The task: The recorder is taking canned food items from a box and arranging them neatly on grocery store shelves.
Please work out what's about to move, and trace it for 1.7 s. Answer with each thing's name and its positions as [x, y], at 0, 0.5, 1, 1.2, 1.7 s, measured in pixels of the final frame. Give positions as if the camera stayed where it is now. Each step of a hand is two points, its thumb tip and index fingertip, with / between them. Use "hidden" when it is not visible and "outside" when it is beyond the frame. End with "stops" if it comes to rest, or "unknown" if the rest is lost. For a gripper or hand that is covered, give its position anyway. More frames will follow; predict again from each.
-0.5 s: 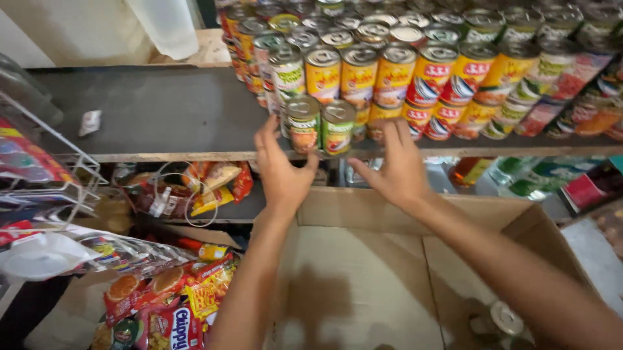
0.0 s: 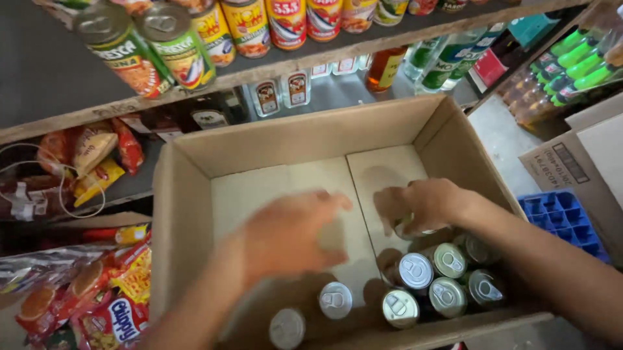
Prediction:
green 555 can: [413, 227] [408, 183] [369, 135] [300, 85] [201, 4]
green and yellow labeled can: [335, 300] [346, 303] [326, 242] [293, 182] [242, 147]
left hand: [342, 258]/[345, 210] [337, 317]/[337, 288] [323, 266]/[317, 235] [308, 197]/[300, 174] [249, 144]/[228, 119]
right hand: [405, 237]/[395, 200] [404, 202]/[398, 165] [376, 150]/[382, 103] [317, 99]/[332, 48] [220, 29]/outside

